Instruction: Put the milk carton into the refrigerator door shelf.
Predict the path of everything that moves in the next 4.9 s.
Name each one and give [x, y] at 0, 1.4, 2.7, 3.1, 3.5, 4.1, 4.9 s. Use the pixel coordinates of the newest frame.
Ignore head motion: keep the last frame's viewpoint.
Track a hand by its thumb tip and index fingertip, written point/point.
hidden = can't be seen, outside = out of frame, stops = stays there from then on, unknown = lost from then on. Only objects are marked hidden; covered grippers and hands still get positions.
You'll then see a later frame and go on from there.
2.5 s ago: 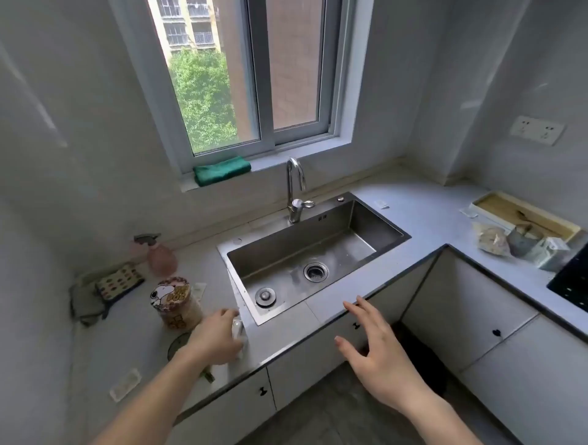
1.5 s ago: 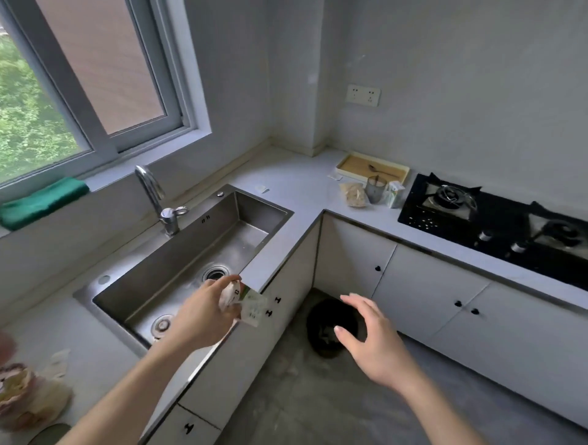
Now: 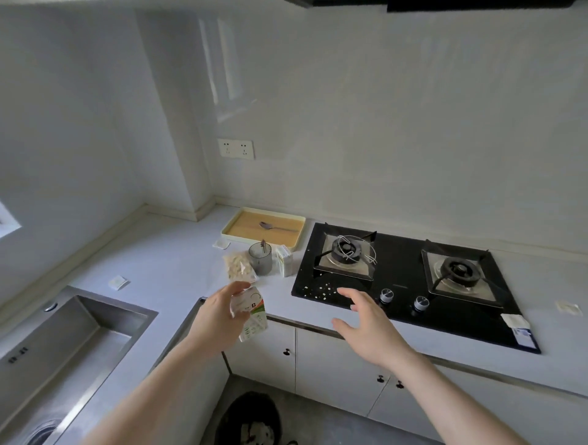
white and green milk carton: [250, 312] [263, 280] [271, 284] [289, 262] [346, 248] outside outside
white and green milk carton: [285, 261] [282, 256] [271, 277] [294, 252] [358, 234] outside outside
left hand: [244, 311]/[249, 284] [255, 284]/[253, 272] [264, 289]/[265, 267] [287, 267]/[290, 243] [344, 249]/[357, 223] outside outside
right hand: [334, 316]/[337, 286] [281, 252]/[285, 250] [275, 286]/[279, 263] [291, 266]/[301, 241] [349, 251]/[365, 224] outside outside

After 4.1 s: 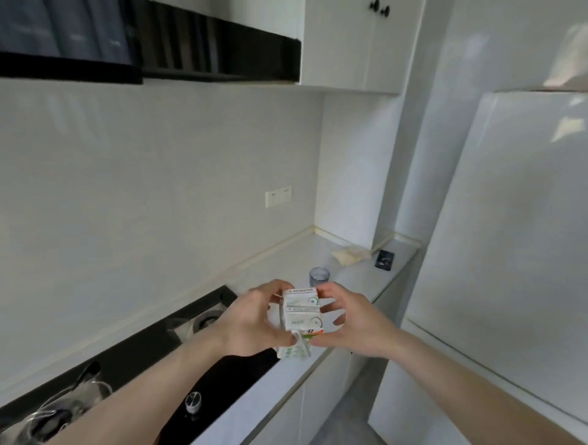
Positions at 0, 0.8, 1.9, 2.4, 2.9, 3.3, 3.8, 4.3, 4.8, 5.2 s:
white and green milk carton: [300, 331] [386, 242] [378, 219] [371, 227] [380, 242] [410, 253] [465, 249] [561, 240] outside outside
white and green milk carton: [300, 299] [397, 205] [376, 189] [369, 198] [377, 213] [410, 226] [469, 229] [584, 247] outside outside
white refrigerator door: [510, 248] [510, 248] [569, 231] [565, 245] outside outside outside stops
left hand: [297, 339]/[299, 295] [383, 245]/[378, 225] [374, 227]/[372, 209] [370, 234]/[368, 216] [380, 253]/[381, 231] [409, 273]/[416, 250] [466, 282]/[483, 257] outside outside outside
right hand: [306, 339]/[309, 288] [408, 247]/[408, 224] [439, 236]/[441, 225] [417, 267]/[419, 260] [404, 279]/[420, 263] [434, 306]/[450, 290] [528, 330]/[550, 310] [559, 319]/outside outside outside

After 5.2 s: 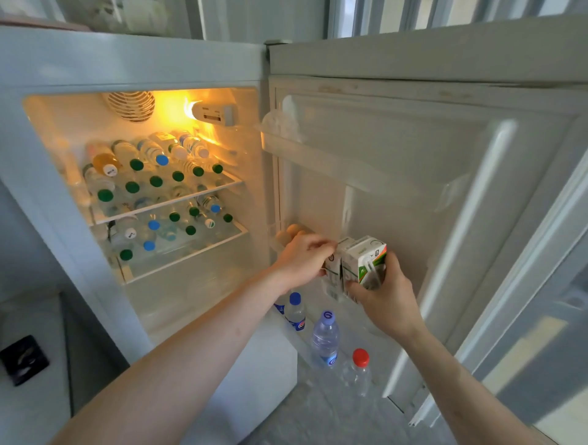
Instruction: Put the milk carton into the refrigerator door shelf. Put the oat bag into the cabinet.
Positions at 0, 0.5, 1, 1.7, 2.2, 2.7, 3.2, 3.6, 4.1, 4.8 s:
white and green milk carton: [365, 264] [383, 272] [374, 283] [380, 318] [380, 318] [380, 318] hidden hidden hidden hidden
white and green milk carton: [337, 264] [346, 266] [346, 266] [354, 287] [354, 287] [354, 287] hidden hidden hidden hidden
white refrigerator door: [404, 225] [404, 225] [404, 225] [404, 225] [400, 238] [353, 258] [303, 262] [239, 242] [199, 218] [184, 202]
left hand: [337, 243]/[340, 247] [341, 245]/[338, 255] [341, 246]/[340, 255] [278, 334]/[282, 326] [268, 374]/[268, 361] outside outside/[214, 438] [133, 373]/[114, 358] [55, 315]/[52, 317] [84, 316]/[21, 266]
right hand: [350, 284]/[366, 265] [363, 290]/[380, 269] [355, 283]/[376, 257] [364, 356]/[365, 336] [358, 380]/[351, 362] outside/[271, 405] [339, 420]/[326, 414] [267, 342]/[250, 309] [194, 294]/[181, 254] [181, 275]/[163, 237]

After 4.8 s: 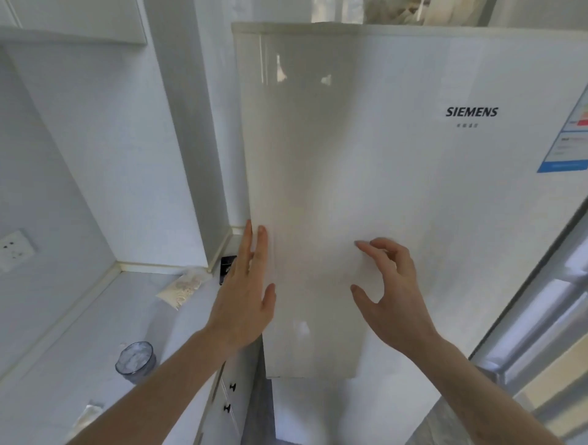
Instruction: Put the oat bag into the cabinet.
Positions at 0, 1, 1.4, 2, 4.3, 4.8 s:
white refrigerator door: [395, 220] [392, 205] [363, 210] [363, 210] hidden hidden
left hand: [275, 281]/[259, 226] [278, 289]/[280, 235] [256, 319]/[258, 273] outside/[112, 423] [82, 382]/[63, 363] [79, 384]/[58, 366]
right hand: [357, 290]/[359, 246] [349, 274]/[344, 240] [317, 298]/[307, 267] [219, 375]/[201, 348] [197, 281]/[204, 283] [187, 272]/[197, 274]

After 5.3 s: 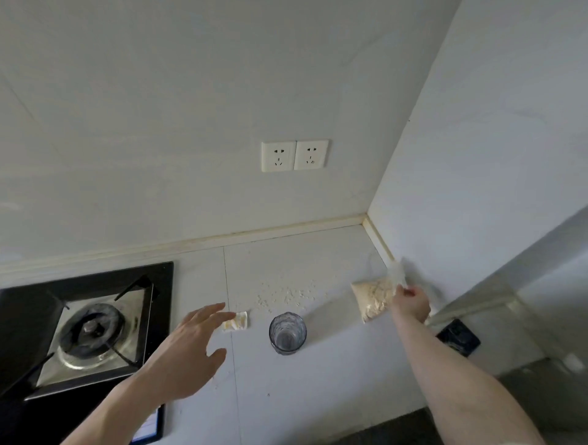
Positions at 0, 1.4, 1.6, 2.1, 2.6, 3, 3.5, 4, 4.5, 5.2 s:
clear plastic bag of oats: [376, 296] [98, 339] outside outside hidden hidden hidden hidden outside hidden
left hand: [225, 344]/[236, 307] [96, 308]/[88, 314] [7, 350]/[3, 355] outside unknown
right hand: [400, 289]/[400, 291] [125, 308]/[127, 302] [52, 340]/[58, 340] outside unknown

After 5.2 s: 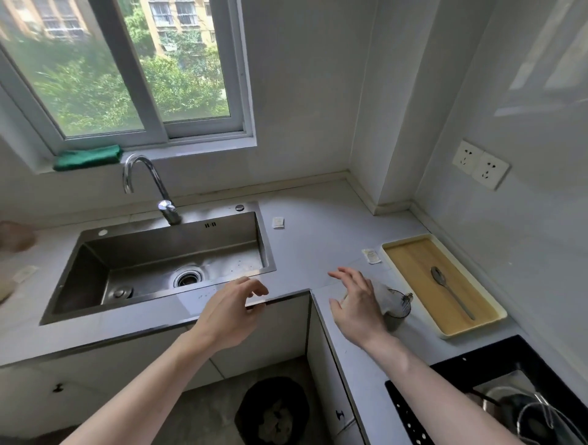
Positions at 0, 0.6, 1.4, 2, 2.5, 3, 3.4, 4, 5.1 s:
oat jar with patterned lid: hidden outside outside outside outside outside [2, 253] [144, 246] [307, 251]
left hand: [261, 303]/[267, 294] [106, 346]/[106, 327] outside outside outside outside outside [111, 252]/[132, 208] [301, 247]/[314, 224]
right hand: [334, 299]/[330, 274] [189, 310]/[184, 276] outside [13, 265]/[12, 241] [11, 255]/[15, 236] [4, 266]/[16, 247] [33, 264]/[49, 242] [173, 295]/[194, 271] [316, 295]/[338, 283]

